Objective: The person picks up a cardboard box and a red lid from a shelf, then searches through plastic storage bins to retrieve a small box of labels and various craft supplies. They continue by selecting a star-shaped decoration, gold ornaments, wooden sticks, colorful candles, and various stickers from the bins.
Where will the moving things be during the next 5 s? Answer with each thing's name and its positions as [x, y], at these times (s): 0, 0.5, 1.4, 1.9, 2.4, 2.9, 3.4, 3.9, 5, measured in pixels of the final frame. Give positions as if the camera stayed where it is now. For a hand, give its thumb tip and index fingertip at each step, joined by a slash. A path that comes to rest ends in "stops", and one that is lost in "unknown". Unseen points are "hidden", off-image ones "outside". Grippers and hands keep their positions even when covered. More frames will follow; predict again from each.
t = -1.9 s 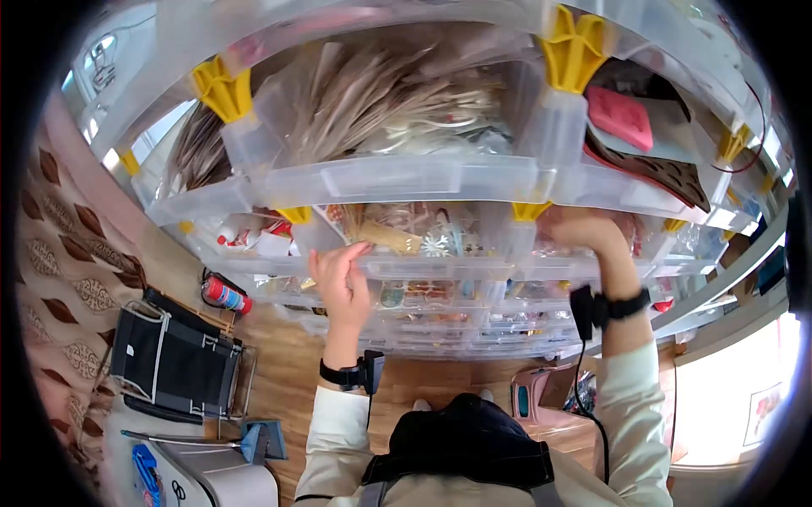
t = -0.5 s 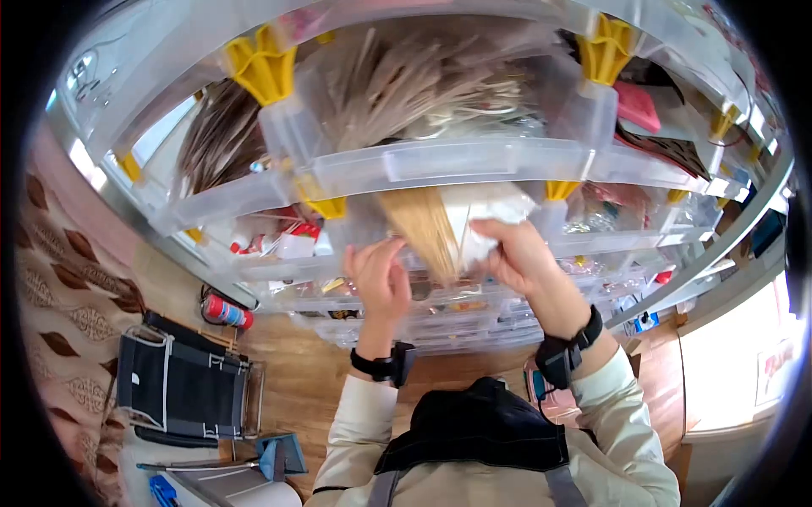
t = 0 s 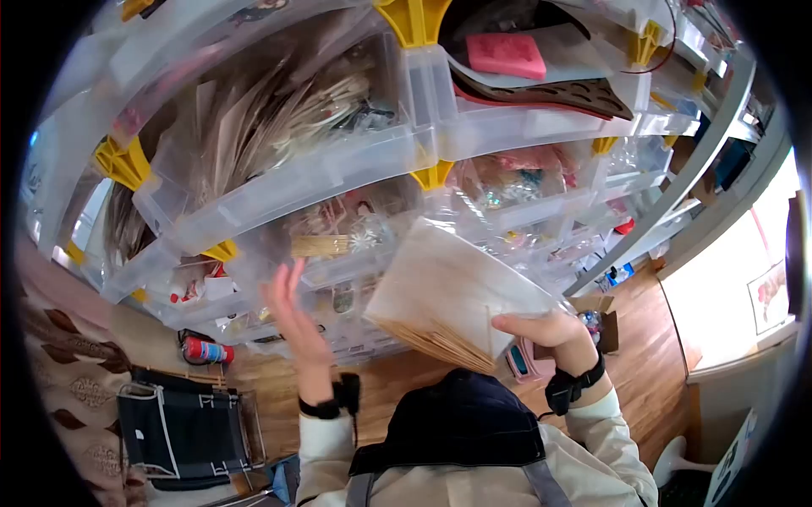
bag of colorful candle-shaped cake toppers: [450, 292] [440, 329] [443, 371] [451, 343] [437, 325] [524, 302] [555, 230] [573, 163] [556, 161]
left hand: [301, 295]/[292, 262] [355, 314]/[359, 297] [390, 358]/[381, 361] [408, 336]/[392, 294] [402, 359]/[408, 357] [463, 336]/[477, 317] [539, 289]/[535, 230] [546, 186]/[550, 156] [537, 203]/[533, 166]
right hand: [494, 320]/[483, 285] [549, 353]/[496, 274] [467, 327]/[471, 296] [497, 297]/[482, 286] [509, 346]/[495, 356] [568, 331]/[574, 327] [622, 235]/[618, 254] [581, 179]/[576, 166] [570, 176]/[579, 149]

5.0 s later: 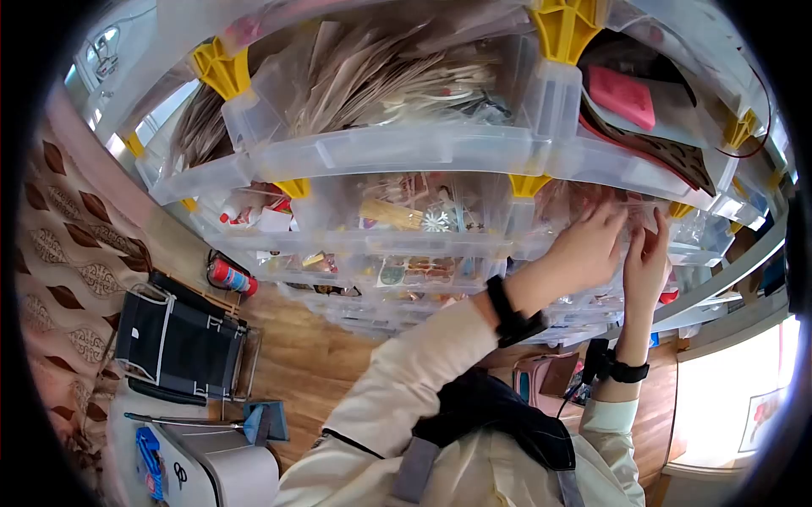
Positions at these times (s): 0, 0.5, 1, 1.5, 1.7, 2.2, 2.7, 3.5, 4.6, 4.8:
bag of colorful candle-shaped cake toppers: [634, 212] [619, 195] stops
bundle of wooden sticks: [391, 214] [380, 210] [395, 195] [393, 218] [411, 269] [453, 288] [428, 307] [412, 325] [448, 317] [383, 273]
left hand: [608, 245]/[614, 208] [295, 220]/[301, 211] [306, 222]/[313, 219] [323, 221]/[297, 189] [380, 262]/[373, 233] [416, 296]/[421, 276] [404, 300]/[411, 284] [388, 308]/[391, 307] [432, 331]/[444, 306] [325, 289]/[335, 276]
right hand: [643, 229]/[658, 207] [395, 211]/[396, 193] [404, 207]/[406, 190] [396, 198]/[404, 186] [398, 262]/[391, 241] [463, 260]/[462, 207] [445, 310]/[444, 298] [431, 314]/[419, 298] [455, 319]/[459, 303] [426, 310]/[411, 295]

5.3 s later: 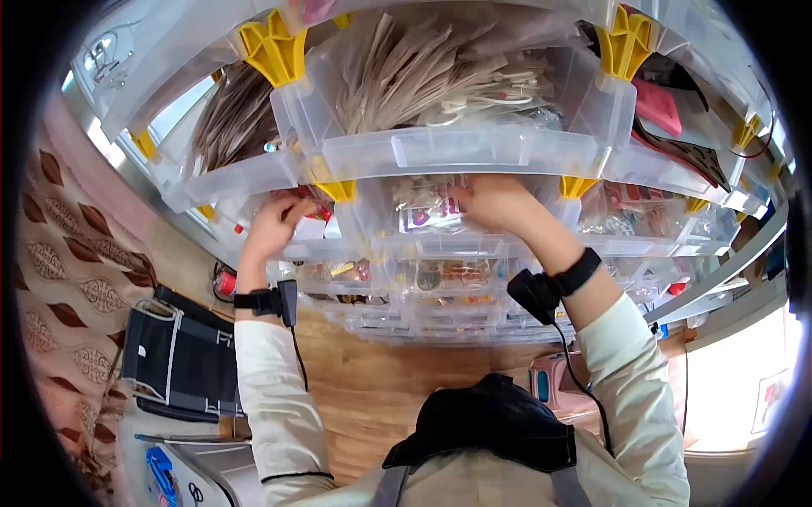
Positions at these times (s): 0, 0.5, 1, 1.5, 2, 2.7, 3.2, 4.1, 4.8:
bag of purple lettered cake toppers: [430, 210] [429, 212] [425, 207] [425, 201] [470, 189] [613, 302] [595, 187] hidden hidden
left hand: [300, 210]/[305, 198] [294, 210]/[301, 195] [294, 203]/[300, 195] [289, 201]/[297, 196] [290, 201]/[297, 194] [284, 194]/[288, 185] [284, 194]/[289, 181] [277, 190]/[284, 183] [611, 301]/[629, 283]
right hand: [453, 189]/[463, 174] [433, 176]/[432, 172] [447, 209]/[452, 210] [415, 182]/[414, 177] [484, 174]/[476, 173] [643, 337]/[639, 299] [612, 172]/[608, 156] [640, 178]/[660, 168] [565, 183]/[554, 154]

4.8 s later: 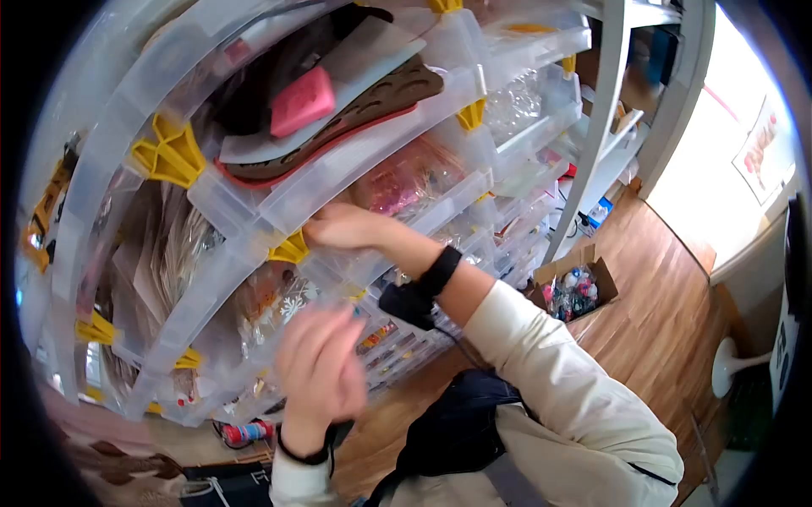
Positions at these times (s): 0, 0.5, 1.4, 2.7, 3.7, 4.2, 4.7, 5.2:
small pink cake topper on a white stick: hidden hidden hidden hidden hidden hidden [319, 348] [387, 198]
left hand: [346, 349]/[354, 320] [360, 221]/[343, 200] [368, 177]/[353, 170] [251, 396]/[255, 387] [242, 361]/[239, 353] stops
right hand: [310, 233]/[291, 213] [380, 190]/[366, 171] [382, 164]/[371, 140] [390, 169]/[394, 140] [261, 300]/[249, 286] [252, 263]/[255, 254] [311, 344]/[326, 352] [396, 200]/[414, 206]

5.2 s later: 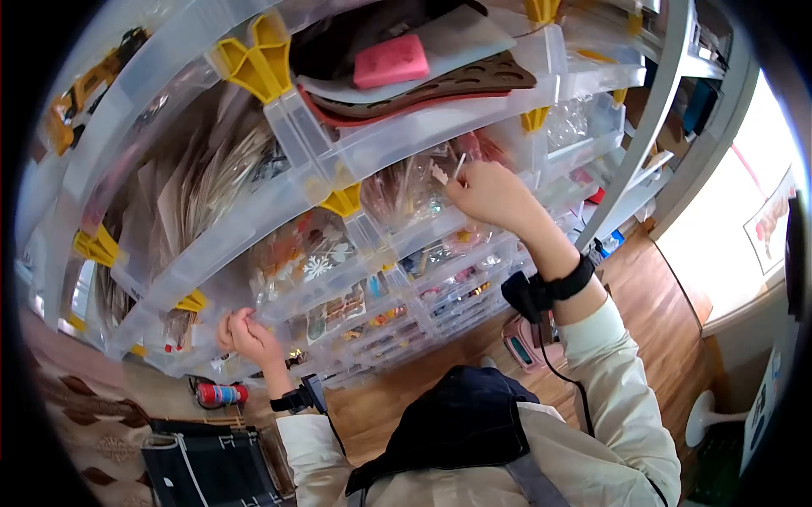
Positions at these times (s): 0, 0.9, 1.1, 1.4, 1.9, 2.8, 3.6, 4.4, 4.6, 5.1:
bagged rainbow and smiley cake toppers: [285, 247] [285, 247] [285, 247] [285, 247] [285, 247] [280, 246] [290, 255] [288, 240] [312, 230] [306, 256]
left hand: [247, 315]/[249, 309] [250, 315]/[253, 311] [252, 316]/[252, 309] [249, 314]/[252, 310] [252, 317]/[252, 310] [249, 316]/[251, 309] [264, 291]/[260, 284] [255, 291]/[237, 272] [262, 294]/[261, 286] [223, 301]/[227, 274]
right hand: [455, 179]/[467, 189] [424, 202]/[429, 201] [414, 240]/[391, 231] [272, 269]/[261, 248] [284, 198]/[286, 188] [266, 216]/[267, 212] [267, 236]/[270, 236] [273, 215]/[274, 217] [283, 197]/[281, 200] [301, 233]/[295, 235]

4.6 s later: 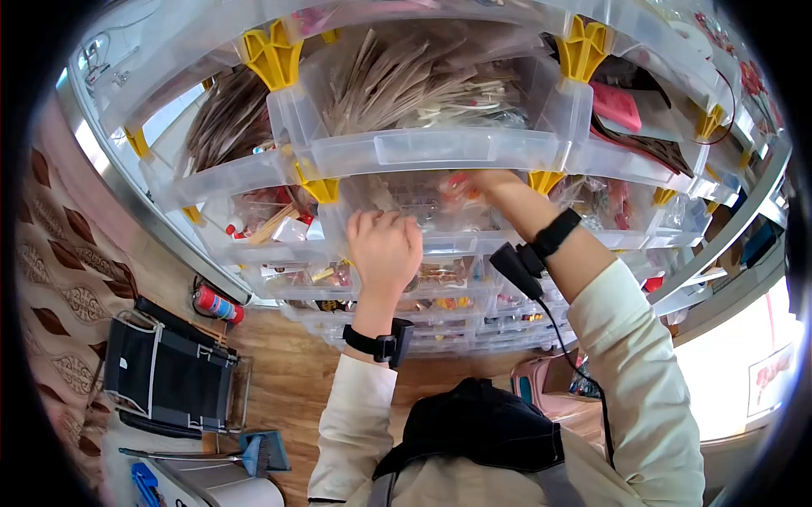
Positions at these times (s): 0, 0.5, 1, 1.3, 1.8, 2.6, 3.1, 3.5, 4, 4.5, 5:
bagged rainbow and smiley cake toppers: [459, 191] [463, 209] [488, 256] [480, 263] [528, 276] [615, 235] [594, 202] hidden hidden hidden hidden
white snowflake decoration: hidden hidden [443, 202] [426, 204] [446, 219] [578, 225] [551, 202] [554, 203] [565, 198] [570, 190] hidden
left hand: [411, 221]/[406, 214] [383, 204]/[389, 183] [483, 252]/[466, 230] [433, 200]/[429, 201] [453, 208]/[446, 220] [598, 217]/[602, 215] [573, 190]/[577, 197] [573, 195]/[573, 188] [596, 200]/[576, 171] [580, 186]/[555, 162] [590, 206]/[575, 167]
right hand: [458, 148]/[451, 151] [488, 186]/[474, 185] [502, 255]/[509, 225] [496, 262]/[500, 230] [547, 282]/[553, 244] [629, 224]/[630, 204] [600, 169]/[595, 155] [576, 150]/[576, 131] [593, 154]/[576, 149] [601, 194]/[589, 181] [579, 172]/[579, 151]

